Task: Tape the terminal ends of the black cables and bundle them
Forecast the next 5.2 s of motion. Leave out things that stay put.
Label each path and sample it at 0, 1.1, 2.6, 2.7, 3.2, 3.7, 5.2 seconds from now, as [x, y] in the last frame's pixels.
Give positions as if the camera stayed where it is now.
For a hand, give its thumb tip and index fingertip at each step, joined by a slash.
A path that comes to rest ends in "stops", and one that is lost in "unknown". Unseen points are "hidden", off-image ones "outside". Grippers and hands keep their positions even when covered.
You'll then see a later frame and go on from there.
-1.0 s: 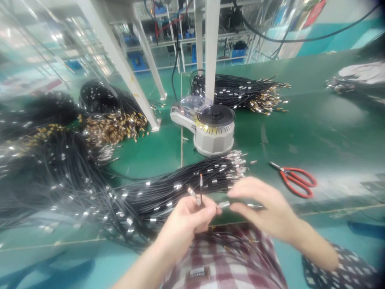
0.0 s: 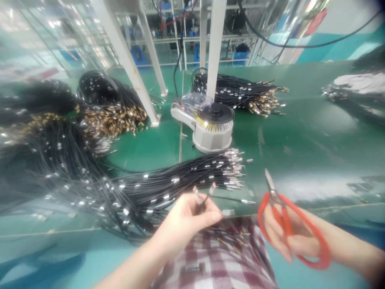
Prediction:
red-handled scissors: [288, 221] [273, 231] [288, 172] stops
small bunch of black cables: [202, 205] [208, 226] [197, 188] [199, 190] [186, 195] [187, 185] [186, 186]
left hand: [224, 214]/[218, 219] [226, 230]/[232, 236] [210, 193]/[211, 197] [213, 198]/[213, 200] [209, 195]/[210, 194] [205, 185]/[198, 193] [202, 187]/[195, 195]
right hand: [284, 247]/[278, 242] [262, 230]/[289, 233] [208, 185]/[209, 183] [202, 181]/[205, 177] [197, 178]/[194, 179] [205, 158]/[201, 156] [209, 122]/[214, 119]

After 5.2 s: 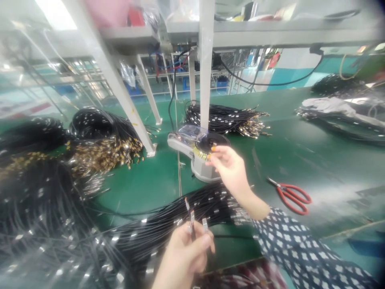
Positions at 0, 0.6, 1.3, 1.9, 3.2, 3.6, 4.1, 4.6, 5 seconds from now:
small bunch of black cables: [194, 230] [192, 230] [187, 229] [192, 232] [198, 237] [198, 238] [201, 235] [196, 234] [195, 234]
yellow tape piece: hidden hidden hidden [222, 226] [212, 232] [212, 232] [211, 229] [209, 228] [207, 228]
yellow tape piece: [214, 149] [211, 148] [216, 223] hidden hidden hidden [214, 214] stops
left hand: [212, 230]/[205, 238] [210, 234]/[204, 242] [207, 224]/[201, 227] [213, 227]/[206, 236] [215, 235]/[212, 220] [218, 235]/[214, 221] [221, 240]/[210, 232] [215, 236]/[208, 243] [212, 233]/[209, 239]
right hand: [210, 154]/[214, 150] [204, 156]/[211, 149] [216, 206]/[220, 229] [217, 213]/[212, 219] [213, 233]/[221, 240] [214, 232]/[222, 239] [214, 231]/[219, 238] [214, 224]/[213, 230] [211, 223]/[216, 233]

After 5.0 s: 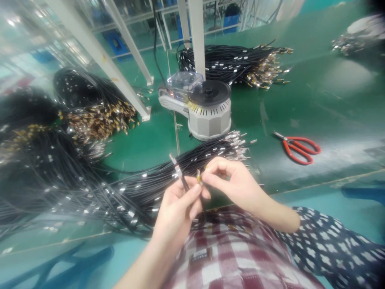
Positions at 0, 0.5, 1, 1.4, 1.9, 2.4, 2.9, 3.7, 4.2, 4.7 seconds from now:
small bunch of black cables: [186, 185] [190, 184] [187, 188] [204, 181] [190, 177] [192, 187] [192, 189] [194, 191] stops
yellow tape piece: [199, 180] [201, 179] [202, 182] [232, 193] [232, 193] [232, 193] hidden hidden hidden hidden
yellow tape piece: [204, 167] [203, 167] [202, 169] [208, 158] [209, 166] [221, 171] [214, 189] [210, 192] stops
left hand: [203, 183]/[201, 188] [208, 184]/[204, 187] [206, 191]/[205, 199] [213, 190]/[214, 191] [202, 178]/[206, 183] [209, 186]/[206, 185] [210, 189]/[205, 188] [212, 194]/[209, 190] stops
right hand: [203, 175]/[207, 183] [202, 176]/[206, 184] [201, 184]/[205, 187] [207, 166]/[209, 174] [207, 176]/[214, 184] [223, 171]/[225, 173] [215, 188]/[215, 179] [218, 191]/[216, 180] stops

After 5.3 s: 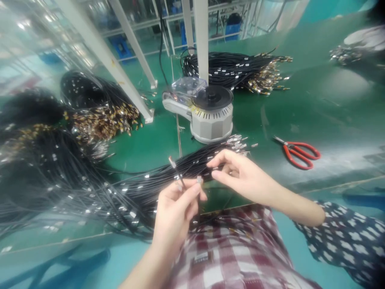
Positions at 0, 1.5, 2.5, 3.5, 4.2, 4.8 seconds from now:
small bunch of black cables: [185, 184] [188, 185] [190, 186] [187, 187] [186, 190] [201, 184]
left hand: [201, 183]/[201, 185] [202, 185]/[197, 177] [204, 186]/[201, 179] [205, 186]/[204, 193] [207, 189]/[204, 196] [210, 186]/[219, 192]
right hand: [213, 174]/[214, 172] [201, 183]/[207, 189] [203, 182]/[208, 187] [203, 181]/[207, 188] [200, 186]/[204, 187] [202, 174]/[205, 179]

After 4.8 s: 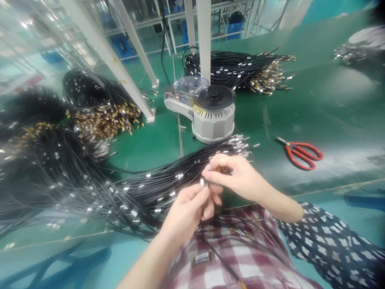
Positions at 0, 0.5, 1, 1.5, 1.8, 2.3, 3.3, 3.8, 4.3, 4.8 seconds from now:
small bunch of black cables: [203, 184] [194, 189] [199, 186] [199, 184] [188, 178] [204, 186] [204, 188] [207, 190] stops
yellow tape piece: hidden hidden hidden hidden [220, 186] [223, 194] [216, 184] [214, 185] stops
left hand: [212, 186]/[221, 192] [211, 187]/[209, 183] [205, 179]/[208, 180] [212, 187]/[210, 188] [201, 177]/[201, 182] [221, 190]/[217, 195] [216, 190]/[210, 176] [220, 193]/[213, 179] [219, 194]/[214, 180] [210, 181]/[213, 180]
right hand: [205, 174]/[207, 180] [205, 192]/[211, 203] [203, 199]/[202, 212] [205, 200]/[206, 214] [222, 174]/[216, 180] [229, 175]/[218, 180] [217, 185]/[222, 188] [217, 186]/[222, 190] [217, 184]/[221, 189] [214, 184]/[219, 189]

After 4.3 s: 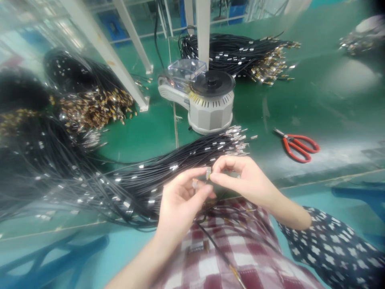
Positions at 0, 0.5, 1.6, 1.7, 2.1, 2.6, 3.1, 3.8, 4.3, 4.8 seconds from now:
small bunch of black cables: [201, 183] [201, 182] [198, 180] [198, 181] [197, 177] [193, 174] [195, 178] [176, 177] [187, 182] [181, 178]
yellow tape piece: [209, 177] [206, 176] [205, 176] [205, 177] [223, 177] [235, 179] [235, 179] [235, 179] hidden hidden
yellow tape piece: hidden hidden hidden hidden hidden hidden [184, 86] [193, 147] [208, 152] [222, 156]
left hand: [213, 186]/[208, 171] [205, 172]/[208, 172] [212, 182]/[205, 188] [211, 183]/[208, 190] [212, 184]/[211, 182] [201, 174]/[201, 183] [202, 178]/[204, 187] [182, 173]/[186, 179] [204, 183]/[202, 184] [199, 175]/[195, 178]
right hand: [211, 176]/[216, 180] [208, 175]/[213, 181] [207, 175]/[211, 181] [205, 178]/[209, 181] [210, 166]/[211, 170] [196, 111]/[192, 109] [190, 96]/[183, 90] [186, 136]/[185, 165] [195, 168]/[209, 205] [196, 176]/[204, 165]

